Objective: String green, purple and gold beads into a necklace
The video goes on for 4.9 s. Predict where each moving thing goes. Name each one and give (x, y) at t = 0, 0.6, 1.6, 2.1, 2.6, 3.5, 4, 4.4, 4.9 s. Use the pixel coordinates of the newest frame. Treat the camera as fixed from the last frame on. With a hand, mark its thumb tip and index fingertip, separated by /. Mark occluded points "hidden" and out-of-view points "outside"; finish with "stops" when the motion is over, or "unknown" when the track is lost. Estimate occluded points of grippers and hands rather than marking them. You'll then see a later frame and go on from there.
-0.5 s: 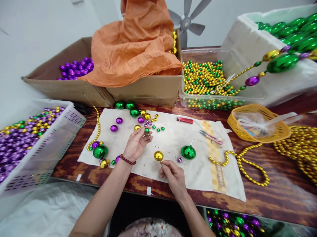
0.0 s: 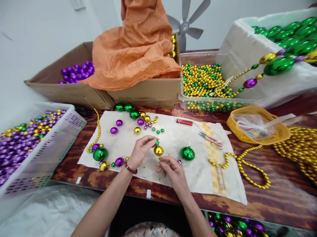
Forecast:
long needle with thread: (159, 158) (155, 140) (152, 145) (151, 144) (147, 146) (150, 148) stops
large gold bead: (158, 151) (161, 154) (158, 157) (159, 157) (157, 161) (156, 160) (155, 158) stops
small green bead: (157, 144) (158, 148) (155, 151) (156, 151) (153, 155) (153, 154) stops
large purple bead: (141, 122) (141, 121) (142, 134) (141, 135) (136, 132) (139, 135) (141, 138) stops
left hand: (157, 140)/(158, 141) (143, 123)/(141, 119) (145, 138)/(142, 129) (142, 138)/(141, 129) (134, 134)/(133, 126) (135, 136)/(137, 128) (138, 141)/(138, 131) stops
right hand: (161, 161)/(160, 160) (165, 161)/(163, 163) (162, 163)/(160, 166) (162, 164)/(160, 166) (161, 166)/(158, 169) (159, 166)/(157, 170) (158, 163)/(155, 167) stops

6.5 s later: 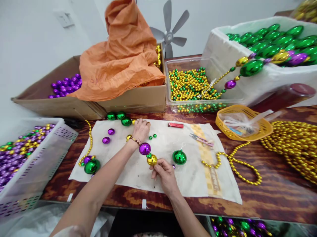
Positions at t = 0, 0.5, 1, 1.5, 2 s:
long needle with thread: (156, 165) (156, 162) (156, 164) (156, 166) (167, 177)
large gold bead: (152, 160) (154, 157) (153, 159) (153, 161) (167, 171)
small green bead: (149, 155) (150, 151) (149, 153) (150, 154) (168, 162)
large purple bead: (145, 149) (146, 143) (144, 145) (147, 145) (171, 154)
small gold bead: hidden (136, 131) (133, 132) (142, 138) (174, 146)
left hand: (149, 128)/(151, 129) (136, 129)/(139, 127) (133, 132)/(134, 130) (142, 138)/(142, 133) (175, 145)/(176, 144)
right hand: (155, 163)/(154, 166) (157, 164)/(156, 168) (157, 164)/(156, 169) (156, 167)/(156, 171) (169, 180)/(168, 181)

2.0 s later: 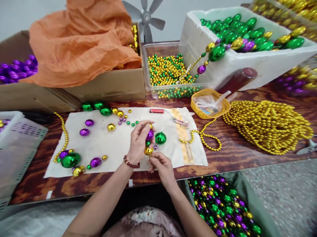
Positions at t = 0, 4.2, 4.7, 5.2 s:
long needle with thread: (148, 156) (289, 79) hidden hidden
large gold bead: (149, 151) hidden hidden (126, 152)
small green bead: (149, 144) hidden hidden (132, 150)
large purple bead: (150, 135) hidden hidden (139, 150)
small gold bead: (151, 126) hidden hidden (146, 149)
left hand: (151, 125)/(153, 124) (145, 150)/(148, 148) (146, 151)/(146, 152) (111, 119)/(114, 114)
right hand: (150, 157)/(150, 159) (302, 64)/(293, 62) unknown

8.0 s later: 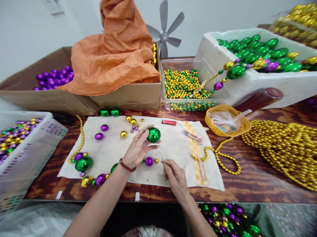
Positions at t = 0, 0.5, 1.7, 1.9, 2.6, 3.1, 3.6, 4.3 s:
long needle with thread: (160, 153) (173, 156) (160, 140) (158, 143) (159, 141) (161, 141) (165, 141) (200, 132)
large green bead: (154, 135) (170, 147) (169, 151) (167, 153) (168, 152) (168, 148) (171, 150) (175, 150)
small purple bead: hidden hidden (149, 131) (150, 131) (152, 131) (158, 135) (167, 143) (182, 154)
left hand: (150, 131)/(153, 127) (169, 146)/(168, 138) (150, 129)/(151, 128) (151, 128)/(150, 129) (153, 130)/(151, 128) (160, 134)/(157, 131) (163, 134)/(165, 134) (125, 138)/(125, 131)
right hand: (165, 164)/(160, 164) (172, 157)/(170, 156) (176, 160)/(174, 163) (175, 162)/(173, 165) (175, 161)/(173, 163) (173, 157)/(172, 158) (174, 146)/(169, 144) (195, 136)/(191, 136)

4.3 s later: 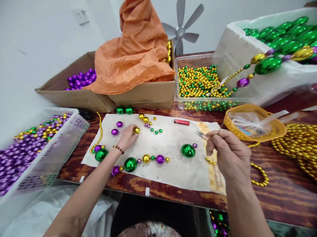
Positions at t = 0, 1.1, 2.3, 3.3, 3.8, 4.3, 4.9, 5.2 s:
long needle with thread: (218, 132) (169, 143) (168, 133) (160, 139) (161, 136) (163, 136) (157, 138) (158, 137)
large gold bead: (136, 130) (157, 124) (174, 145) (168, 149) (170, 149) (172, 150) (168, 150) (168, 150)
small green bead: hidden hidden hidden (152, 127) (165, 142) (167, 143) (162, 144) (163, 144)
large purple bead: (119, 124) (119, 124) (119, 124) (119, 124) (119, 124) (120, 123) (137, 123) (147, 126)
left hand: (137, 134)/(138, 128) (155, 120)/(157, 119) (157, 134)/(159, 135) (152, 124)/(152, 125) (155, 127)/(155, 128) (136, 120)/(135, 115) (137, 122)/(137, 118) (145, 122)/(147, 121)
right hand: (211, 137)/(206, 137) (179, 158)/(174, 159) (179, 153)/(175, 155) (175, 158)/(170, 157) (175, 156)/(172, 158) (176, 155)/(173, 158) (172, 156)/(170, 159) (173, 155)/(171, 159)

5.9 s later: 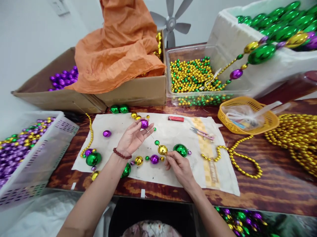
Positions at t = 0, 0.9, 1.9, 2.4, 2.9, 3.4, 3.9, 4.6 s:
long needle with thread: (153, 137) (165, 152) (170, 153) (169, 153) (152, 127) (151, 128) (169, 151) (189, 141)
large gold bead: (162, 150) (161, 146) (166, 148) (166, 149) (164, 149) (164, 148) (166, 147) (190, 134)
small green bead: (157, 143) (157, 139) (162, 140) (162, 140) (160, 140) (159, 141) (162, 139) (190, 123)
large purple bead: (144, 124) (153, 133) (160, 134) (159, 134) (157, 134) (156, 135) (162, 132) (205, 117)
small gold bead: hidden hidden hidden (150, 119) (148, 121) (147, 121) (157, 123) (198, 100)
left hand: (143, 122)/(144, 119) (155, 133)/(153, 128) (144, 121)/(146, 125) (150, 117)/(152, 118) (148, 119)/(150, 119) (148, 117)/(151, 119) (158, 120)/(160, 120) (200, 92)/(202, 95)
right hand: (167, 156)/(166, 159) (166, 154)/(163, 154) (168, 152)/(168, 156) (168, 152)/(168, 157) (168, 153)/(167, 157) (167, 153)/(167, 157) (169, 152)/(169, 155) (189, 142)/(188, 145)

